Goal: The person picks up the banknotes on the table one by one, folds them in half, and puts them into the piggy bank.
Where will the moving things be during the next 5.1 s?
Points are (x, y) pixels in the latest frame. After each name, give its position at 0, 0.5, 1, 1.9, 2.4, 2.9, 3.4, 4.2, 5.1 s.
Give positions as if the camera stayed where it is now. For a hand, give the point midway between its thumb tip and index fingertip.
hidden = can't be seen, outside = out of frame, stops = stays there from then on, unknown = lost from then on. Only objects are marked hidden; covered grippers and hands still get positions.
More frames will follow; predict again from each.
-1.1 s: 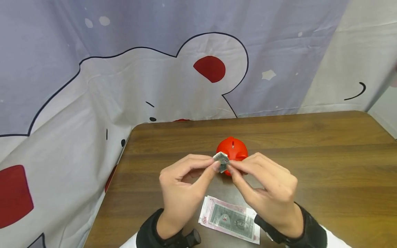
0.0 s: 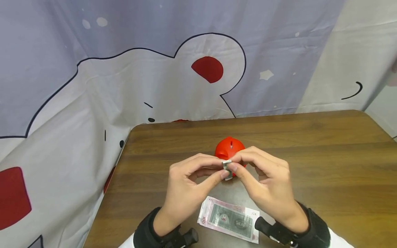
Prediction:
green banknote: (227, 169) (222, 166) (234, 149) hidden hidden hidden hidden hidden hidden
green banknote: (231, 220) (231, 220) (231, 220) (231, 220) (231, 220) (231, 220) (231, 220) (232, 216) (235, 170)
left hand: (223, 168) (218, 165) (220, 155) (225, 153) (225, 154) (225, 154) (221, 153) (218, 210) (210, 163)
right hand: (224, 165) (221, 167) (231, 150) (229, 140) (227, 141) (230, 146) (233, 150) (239, 214) (249, 163)

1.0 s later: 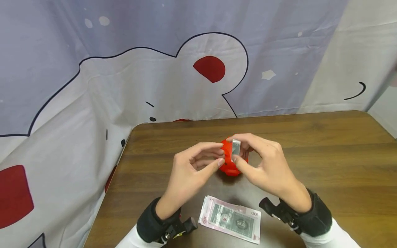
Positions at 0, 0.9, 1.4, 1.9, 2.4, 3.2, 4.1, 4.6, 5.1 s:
green banknote: (233, 220) (233, 220) (233, 220) (233, 220) (233, 220) (233, 216) (238, 171) (233, 158) (228, 159)
left hand: (221, 155) (226, 153) (227, 154) (227, 154) (223, 153) (219, 210) (212, 163) (221, 159) (228, 160)
right hand: (233, 150) (231, 139) (229, 141) (232, 145) (235, 150) (240, 214) (251, 163) (235, 163) (221, 166)

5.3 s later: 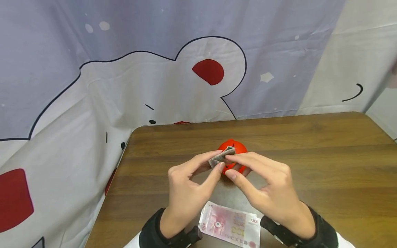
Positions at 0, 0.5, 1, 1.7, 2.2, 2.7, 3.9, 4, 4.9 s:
green banknote: (222, 158) (224, 169) (229, 165) (225, 159) (224, 157) (232, 170) (230, 169) (230, 170) (227, 167)
left hand: (220, 158) (218, 159) (217, 159) (220, 163) (222, 163) (224, 167) (229, 170) (229, 170) (223, 166)
right hand: (224, 165) (230, 164) (239, 158) (232, 166) (224, 165) unknown

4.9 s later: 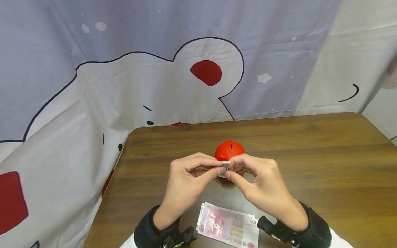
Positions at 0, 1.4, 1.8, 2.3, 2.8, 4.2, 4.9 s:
green banknote: (225, 168) hidden (232, 149) hidden hidden hidden hidden
pink 100 banknote: (228, 226) (228, 226) (228, 226) (228, 226) (228, 226) (233, 169) (220, 149)
left hand: (221, 167) (225, 158) (225, 158) (224, 159) (218, 171) (208, 159) (214, 151)
right hand: (223, 172) (226, 144) (229, 146) (231, 152) (231, 162) (246, 156) (224, 154)

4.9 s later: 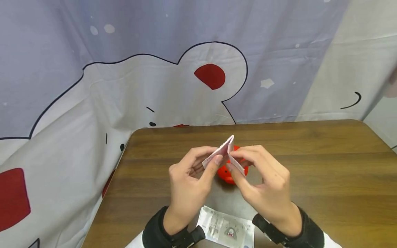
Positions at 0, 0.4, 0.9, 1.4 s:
pink 100 banknote: (225, 152) (220, 150) (230, 160) (226, 159)
right hand: (228, 156) (221, 157) (244, 150) (242, 156)

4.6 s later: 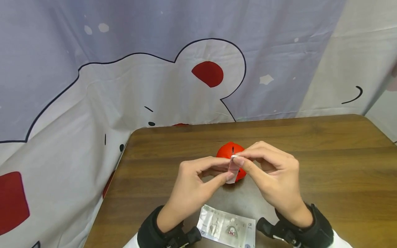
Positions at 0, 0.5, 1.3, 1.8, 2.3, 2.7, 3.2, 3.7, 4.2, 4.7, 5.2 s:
pink 100 banknote: (234, 169) (234, 156) (232, 146) (234, 149) (233, 151) (233, 151) hidden hidden hidden hidden hidden
pale olive 1 banknote: (227, 227) (227, 227) (227, 227) (227, 227) (227, 227) (227, 227) (227, 227) (227, 227) (228, 228) (228, 226) (227, 191)
left hand: (231, 169) (227, 159) (228, 157) (228, 158) (228, 157) (228, 157) (228, 157) (216, 158) (220, 219) (216, 211) (213, 181)
right hand: (232, 159) (232, 158) (233, 148) (231, 150) (231, 148) (230, 148) (232, 156) (236, 163) (232, 220) (237, 217) (242, 182)

